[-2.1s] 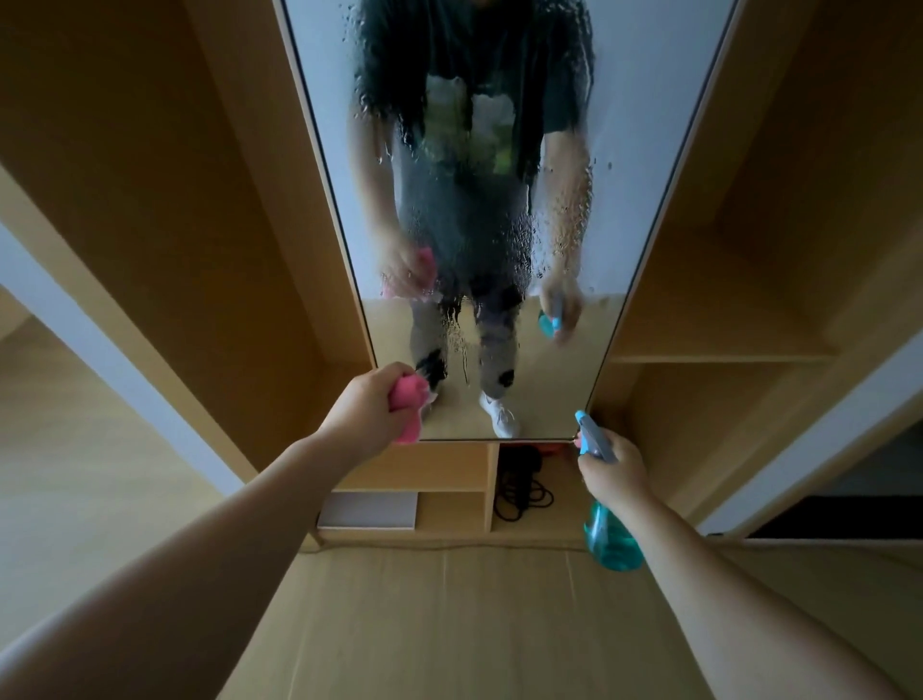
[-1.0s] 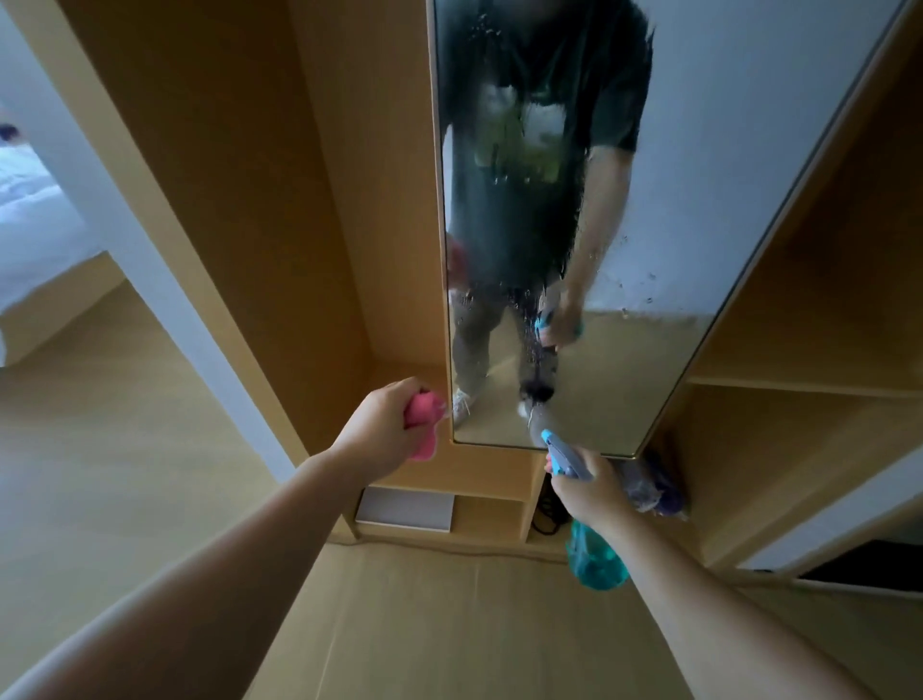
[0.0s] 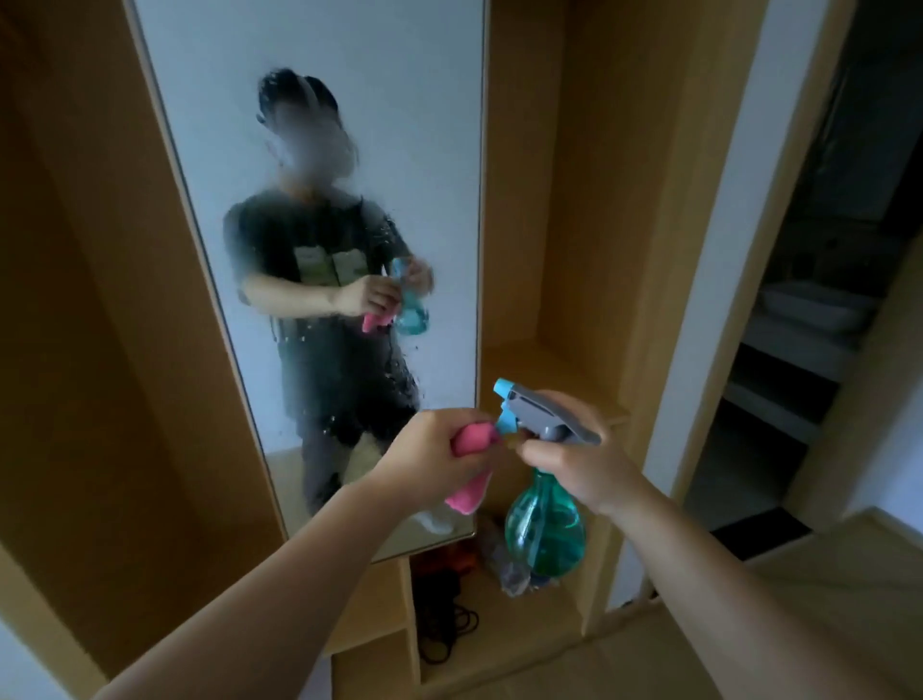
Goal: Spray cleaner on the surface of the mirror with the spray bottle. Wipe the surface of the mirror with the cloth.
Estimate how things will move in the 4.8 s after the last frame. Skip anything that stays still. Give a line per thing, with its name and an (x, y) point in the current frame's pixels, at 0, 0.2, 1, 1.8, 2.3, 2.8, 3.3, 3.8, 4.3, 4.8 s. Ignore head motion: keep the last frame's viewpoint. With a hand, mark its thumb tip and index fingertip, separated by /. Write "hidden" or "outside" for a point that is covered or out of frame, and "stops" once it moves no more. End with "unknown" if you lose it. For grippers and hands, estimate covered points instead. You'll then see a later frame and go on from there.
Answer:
green spray bottle: (544, 494) (633, 463) (620, 399) (565, 383) (562, 378) stops
pink cloth: (472, 466) (564, 445) (567, 408) (553, 393) (558, 386) (594, 337) (534, 354) (419, 376) (386, 320) (372, 271)
left hand: (499, 452)/(507, 441) (586, 424)/(585, 424) (588, 401)/(577, 378) (560, 388)/(550, 378) (563, 375)/(553, 372) (612, 315)/(583, 316) (542, 332)/(507, 322) (439, 385)/(390, 317) (388, 247)/(364, 269) (332, 208)/(341, 194)
right hand: (519, 447)/(506, 418) (610, 422)/(600, 396) (612, 405)/(613, 398) (565, 385)/(564, 382) (568, 381)/(561, 377) (592, 334)/(574, 317) (535, 337)/(526, 336) (418, 323)/(426, 345) (413, 306)/(388, 258) (394, 205)/(385, 221)

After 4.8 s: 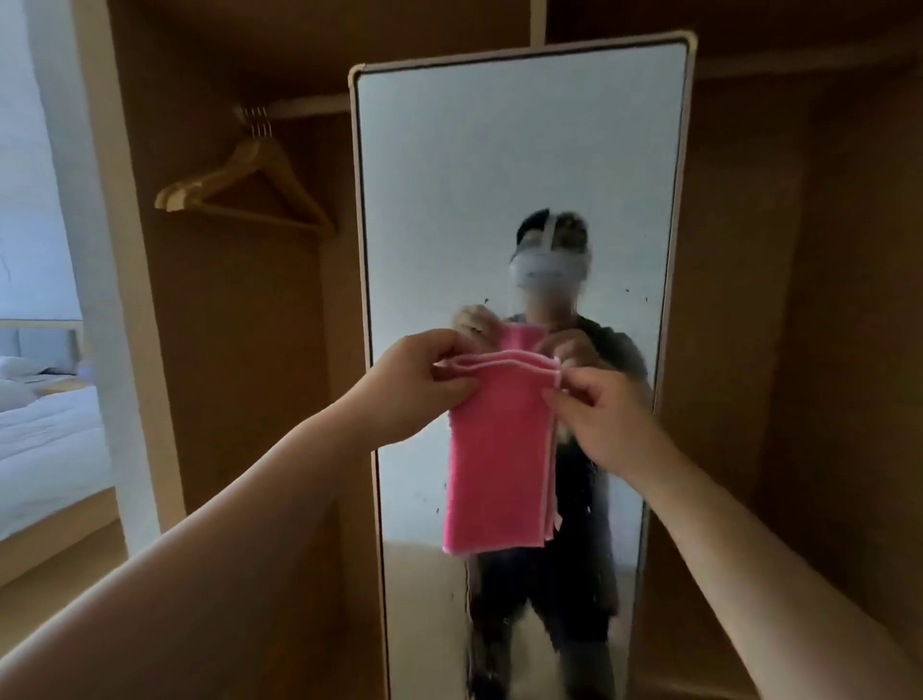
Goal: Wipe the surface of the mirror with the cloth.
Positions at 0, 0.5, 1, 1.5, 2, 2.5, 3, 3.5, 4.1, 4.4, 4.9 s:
pink cloth: (500, 452) (565, 316) (603, 192) (603, 188) (609, 190) (605, 193) (601, 199) (617, 153) (605, 233) (589, 290) (580, 289)
left hand: (471, 381)/(483, 367) (521, 214)/(526, 216) (575, 81)/(573, 82) (574, 87)/(559, 77) (354, 188)/(346, 160) (365, 238)/(366, 221) (374, 245)/(366, 223) stops
right hand: (539, 381)/(525, 398) (611, 242)/(598, 229) (628, 138)/(689, 64) (586, 151)/(601, 121) (567, 170)/(593, 117) (564, 175)/(585, 120) (562, 181)/(583, 132) (580, 129)/(603, 76) (573, 220)/(590, 170) (560, 282)/(571, 233) (552, 281)/(561, 230)

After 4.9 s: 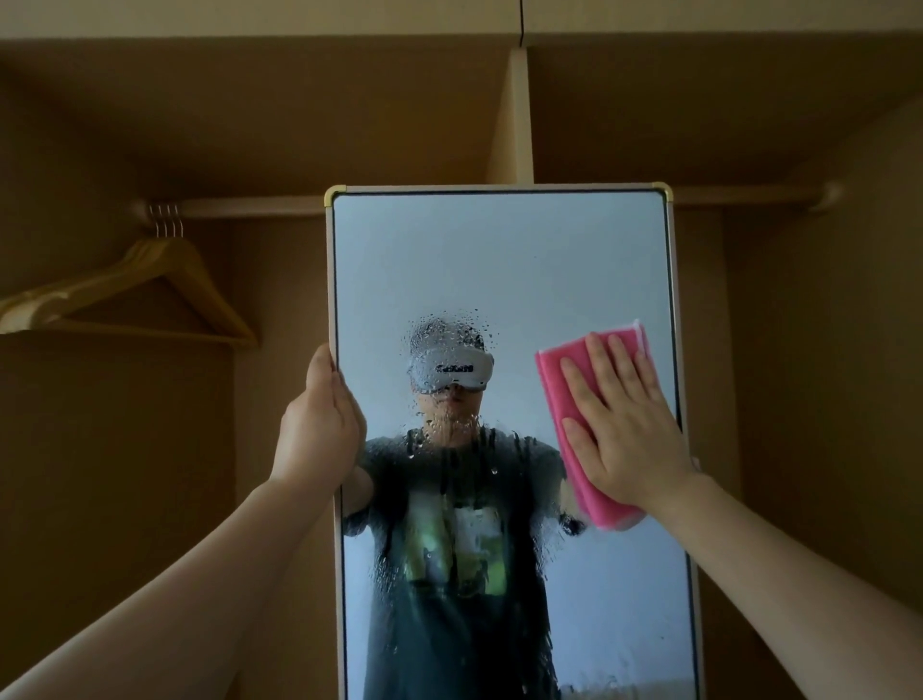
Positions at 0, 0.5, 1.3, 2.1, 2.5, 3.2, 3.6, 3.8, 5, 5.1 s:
pink cloth: (600, 424) (579, 303) (567, 291) (545, 438) (538, 465) (517, 326) (495, 266) (490, 267) (465, 491) (466, 497)
left hand: (332, 376)/(323, 344) (333, 376)/(327, 343) (332, 376)/(321, 342) (337, 379)/(339, 354) (332, 375)/(322, 342) stops
right hand: (563, 414)/(567, 352) (540, 286)/(550, 231) (522, 283)/(533, 228) (500, 436)/(502, 373) (494, 464)/(494, 403) (474, 311)/(482, 257) (451, 249)/(459, 198) (445, 253)/(451, 201) (411, 507)/(389, 444) (412, 511)/(388, 451)

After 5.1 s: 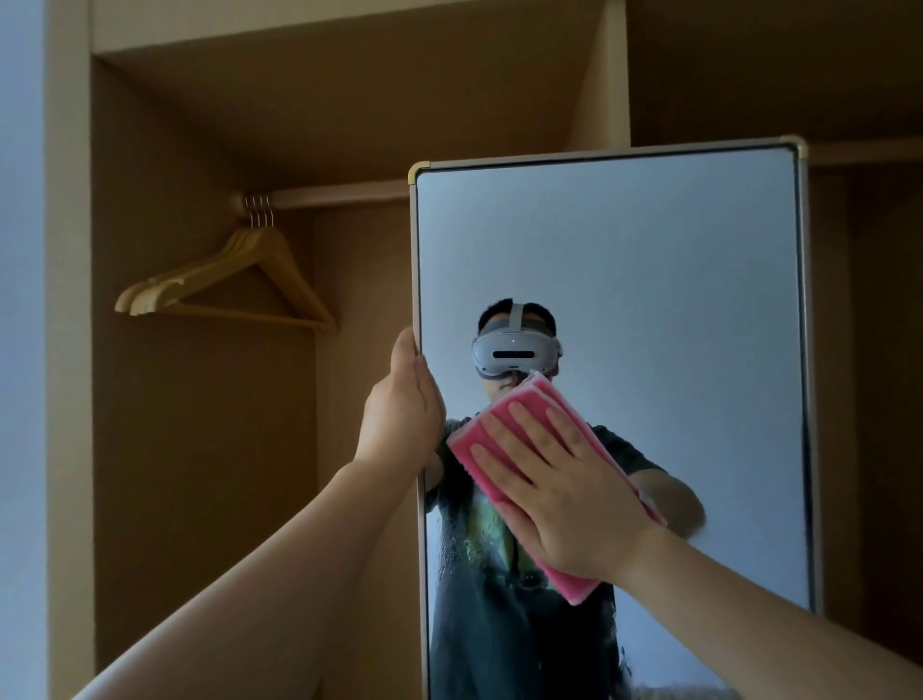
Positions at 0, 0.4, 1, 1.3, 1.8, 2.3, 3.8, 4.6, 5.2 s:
pink cloth: (552, 485) (544, 449) (493, 253) (485, 249) (486, 404) (487, 416) (485, 581) (500, 673) (524, 589)
left hand: (413, 354)/(407, 328) (412, 352)/(408, 328) (416, 360)/(419, 391) (414, 371)/(423, 396) (414, 383)/(435, 390) (412, 477)/(431, 467) (420, 601)/(442, 594) (395, 640)/(428, 592) (400, 636)/(440, 599)
right hand: (495, 496)/(471, 433) (493, 449)/(471, 391) (442, 239)/(441, 185) (430, 239)/(429, 183) (426, 404)/(427, 335) (432, 417)/(429, 352) (433, 587)/(433, 516) (449, 686)/(440, 612) (473, 588)/(472, 516)

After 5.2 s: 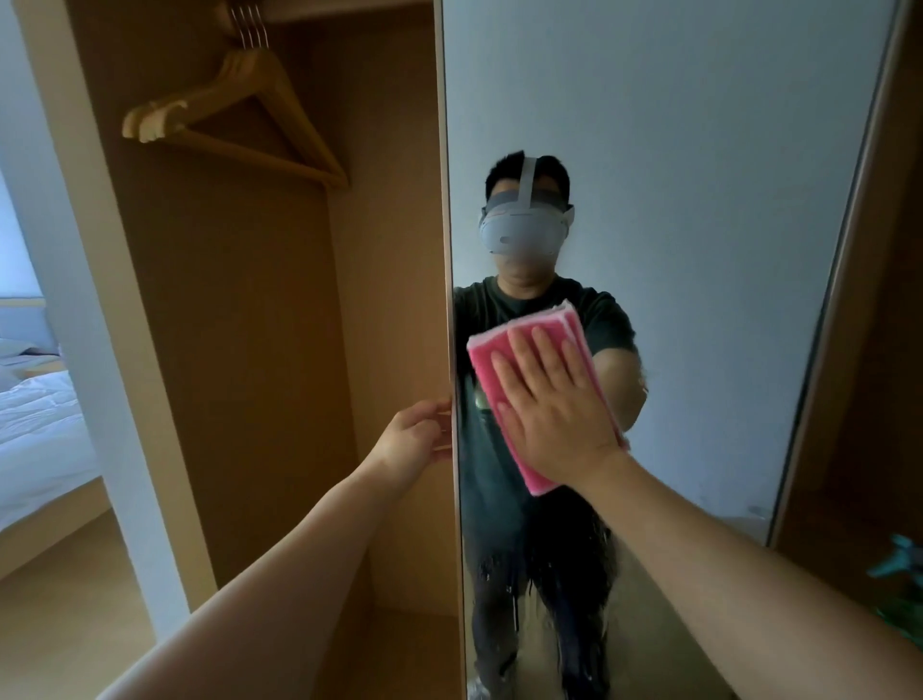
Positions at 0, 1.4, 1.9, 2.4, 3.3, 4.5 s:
pink cloth: (544, 395) (602, 475) (609, 452) (659, 339) (697, 493) (767, 351)
left hand: (435, 436)/(468, 409) (448, 405)/(460, 427) (447, 405)/(457, 426) stops
right hand: (498, 397)/(499, 336) (563, 480)/(564, 424) (566, 447)/(574, 390) (614, 321)/(636, 263) (656, 475)/(684, 425) (721, 328)/(763, 272)

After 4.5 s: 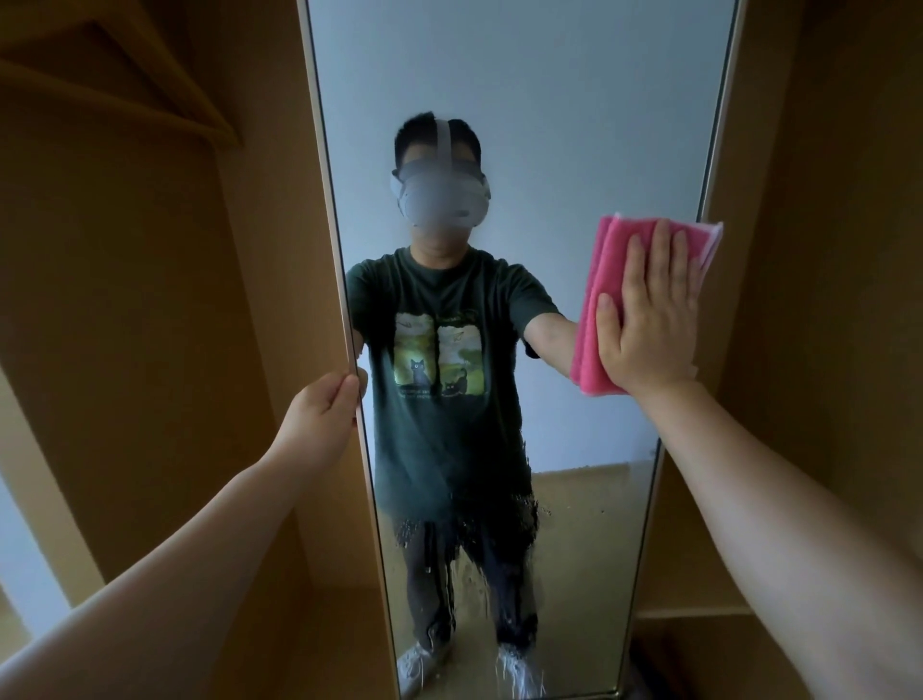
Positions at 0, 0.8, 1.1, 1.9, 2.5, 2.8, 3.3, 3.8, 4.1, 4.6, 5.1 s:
pink cloth: (645, 305) (628, 430) (629, 429) (629, 434) (626, 437) (626, 448) (616, 500) (602, 566) (600, 570) (602, 496) (589, 478)
left hand: (350, 376)/(361, 403) (350, 377)/(375, 389) (358, 441)/(377, 434) (361, 484)/(396, 508) (366, 525)/(385, 542) (358, 524)/(387, 528) (359, 537)/(388, 546) (365, 546)/(389, 544) (363, 546)/(391, 545) (360, 543)/(388, 546) (359, 537)/(388, 538)
right hand: (606, 285)/(640, 231) (593, 415)/(625, 367) (593, 418)/(626, 369) (589, 415)/(621, 369) (592, 432)/(615, 380) (591, 448)/(610, 393) (585, 502)/(599, 449) (573, 565)/(580, 519) (570, 570)/(577, 522) (574, 495)/(587, 441) (556, 483)/(564, 429)

